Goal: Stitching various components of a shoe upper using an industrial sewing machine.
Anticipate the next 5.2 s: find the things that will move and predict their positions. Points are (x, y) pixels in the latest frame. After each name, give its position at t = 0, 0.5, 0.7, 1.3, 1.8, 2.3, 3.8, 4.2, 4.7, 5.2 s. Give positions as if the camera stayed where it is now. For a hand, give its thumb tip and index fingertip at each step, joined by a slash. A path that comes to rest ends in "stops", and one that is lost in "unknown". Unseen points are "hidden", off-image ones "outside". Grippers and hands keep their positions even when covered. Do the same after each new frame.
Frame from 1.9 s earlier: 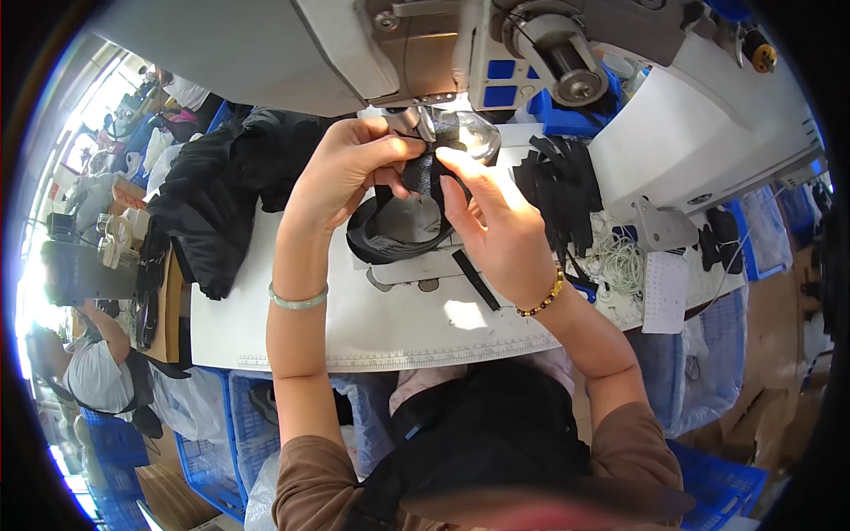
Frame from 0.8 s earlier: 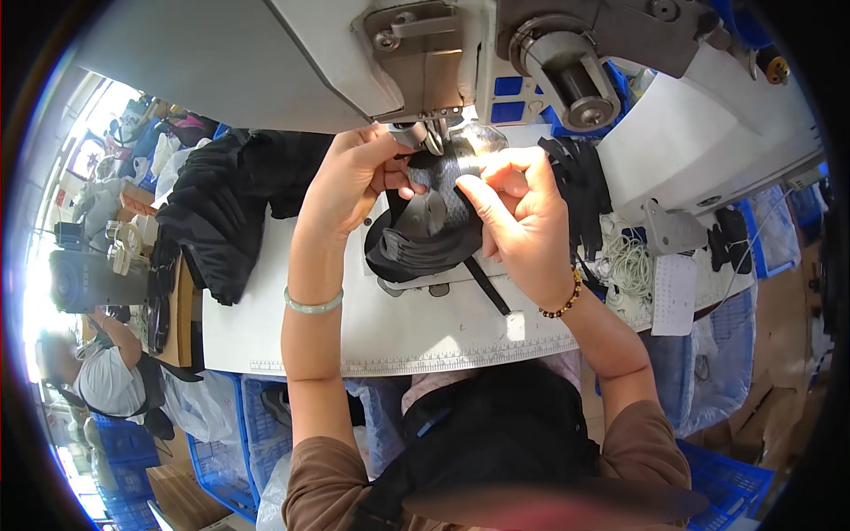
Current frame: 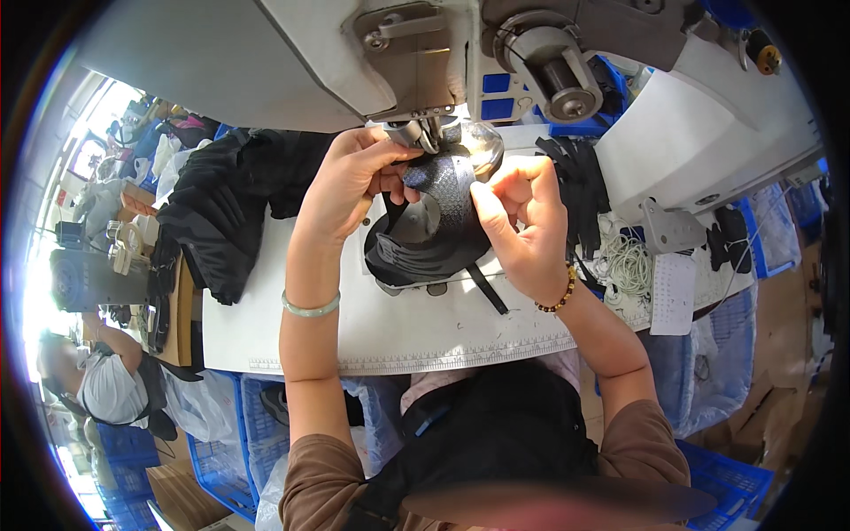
black knit shoe upper: (428, 226) (397, 250) (323, 297) (293, 295) (293, 305) (297, 313) (201, 234) hidden hidden hidden
black knit shoe upper: hidden hidden hidden hidden hidden hidden (296, 149) (280, 139) (361, 244) (425, 183)
left hand: (410, 139)/(416, 154) (393, 209)/(395, 214) (332, 267)/(331, 246) (329, 288)/(342, 275) (333, 294)/(332, 279) (340, 310)/(346, 294) (285, 158)/(256, 145) (247, 146)/(244, 138) (340, 218)/(318, 195) (406, 130)/(406, 140)
right hand: (475, 196)/(503, 184) (434, 198)/(408, 175) (353, 265)/(345, 234) (336, 271)/(328, 243) (375, 314)/(339, 317) (360, 300)/(345, 278) (266, 345)/(266, 338) (391, 339)/(383, 335) (394, 291)/(388, 291) (453, 198)/(455, 202)

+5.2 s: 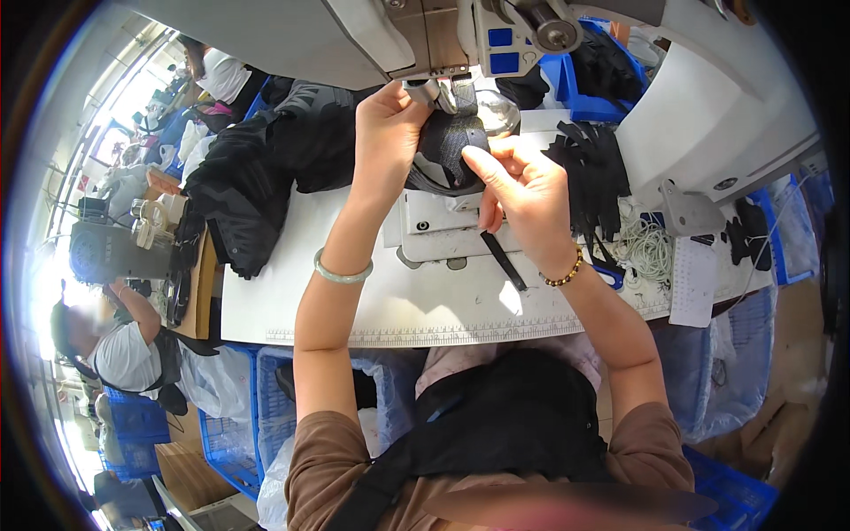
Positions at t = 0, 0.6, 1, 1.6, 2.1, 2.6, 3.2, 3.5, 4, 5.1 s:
black knit shoe upper: (446, 149) (432, 164) (432, 164) (432, 164) (432, 164) (432, 164) (432, 164) (432, 164) (441, 187) (437, 184)
black webbing strip: (503, 262) (500, 249) (506, 258) (503, 237) (494, 234) (500, 247) (495, 217) (412, 137) (446, 128) (451, 122)
left hand: (428, 99)/(428, 108) (448, 252)/(452, 244) (485, 259)/(505, 243) (495, 240)/(498, 227) (490, 233)/(489, 228) (489, 245)/(493, 241) (472, 215)/(477, 216) (383, 140)/(394, 146) (422, 123)/(429, 134) (441, 118)/(437, 139)
right hand: (471, 158)/(473, 163) (511, 264)/(514, 245) (514, 265)/(510, 262) (512, 235)/(513, 221) (501, 230)/(510, 218) (514, 252)/(509, 216) (498, 240)/(498, 206) (467, 160)/(491, 152) (481, 172)/(483, 139) (483, 166)/(472, 130)

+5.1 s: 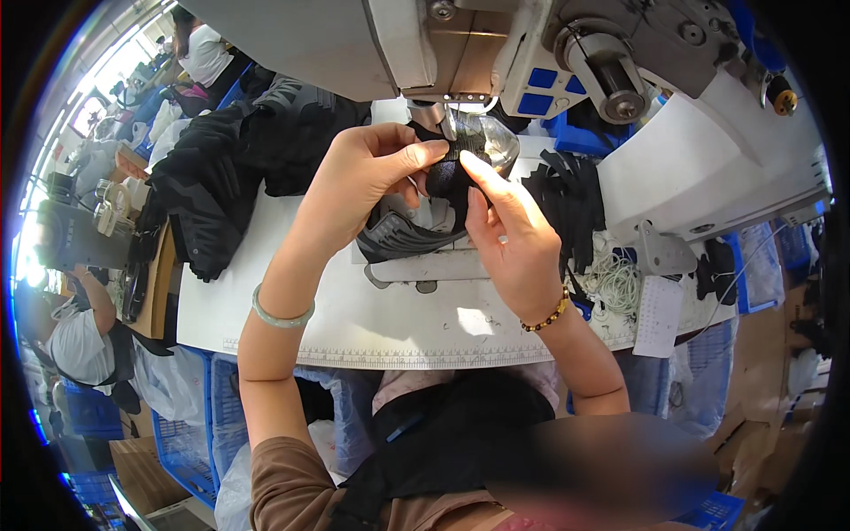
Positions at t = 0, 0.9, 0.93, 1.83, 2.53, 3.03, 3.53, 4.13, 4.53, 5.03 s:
black knit shoe upper: (418, 210) (420, 209) (421, 209) (414, 208) (414, 210) (430, 216) (427, 218) (371, 261) (319, 264) (312, 268)
black webbing strip: (450, 153) (453, 156) (453, 154) (447, 148) (445, 148) (476, 152) (470, 151) (377, 207) (317, 250) (347, 294)
left hand: (437, 144)/(428, 165) (442, 149)/(432, 162) (442, 147)/(432, 161) (433, 143)/(436, 145) (425, 139)/(430, 139) (426, 131)/(423, 134) (420, 135)/(419, 143) (360, 249)/(364, 225) (372, 335)/(372, 326) (326, 286)/(330, 273)
right hand: (472, 199)/(468, 162) (473, 210)/(468, 166) (473, 209)/(467, 166) (470, 204)/(465, 160) (472, 192)/(470, 157) (473, 185)/(512, 180) (483, 194)/(521, 176) (387, 231)/(368, 193) (344, 250)/(340, 236) (374, 309)/(341, 301)

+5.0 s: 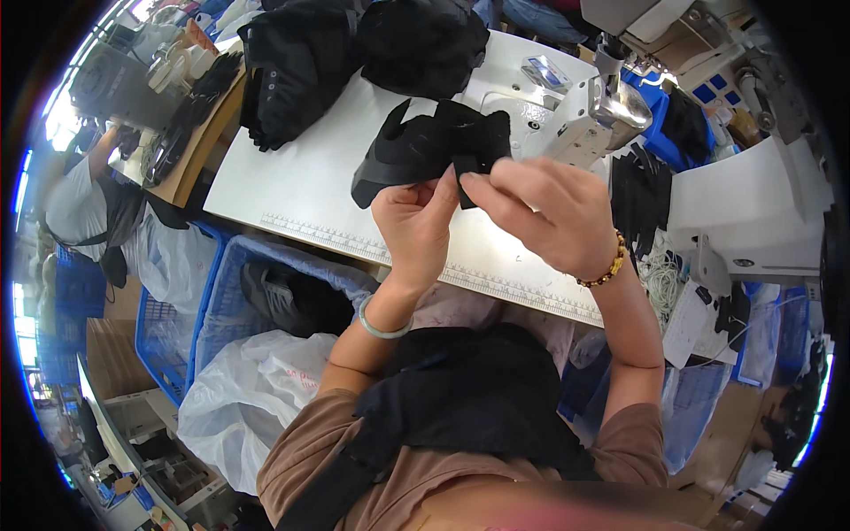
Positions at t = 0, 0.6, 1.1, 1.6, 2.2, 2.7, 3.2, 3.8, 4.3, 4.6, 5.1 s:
black knit shoe upper: (428, 146) (416, 162) (391, 180) (394, 178) (250, 109) (284, 64) (289, 68) (270, 63) (270, 63) hidden hidden
left hand: (439, 168)/(446, 158) (453, 183)/(466, 169) (407, 222)/(420, 233) (402, 219)/(432, 229) (221, 127)/(229, 114) (253, 84)/(260, 82) (256, 82)/(266, 83) (220, 98)/(228, 101) (415, 23)/(397, 2) (409, 7)/outside outside
right hand: (496, 201)/(477, 177) (494, 199)/(472, 175) (431, 226)/(424, 214) (449, 206)/(437, 198) (320, 222)/(299, 206) (274, 170)/(277, 152) (281, 171)/(275, 154) (256, 181)/(255, 165) (294, 212)/(295, 207) (455, 220)/(448, 212) (458, 212)/(456, 205)

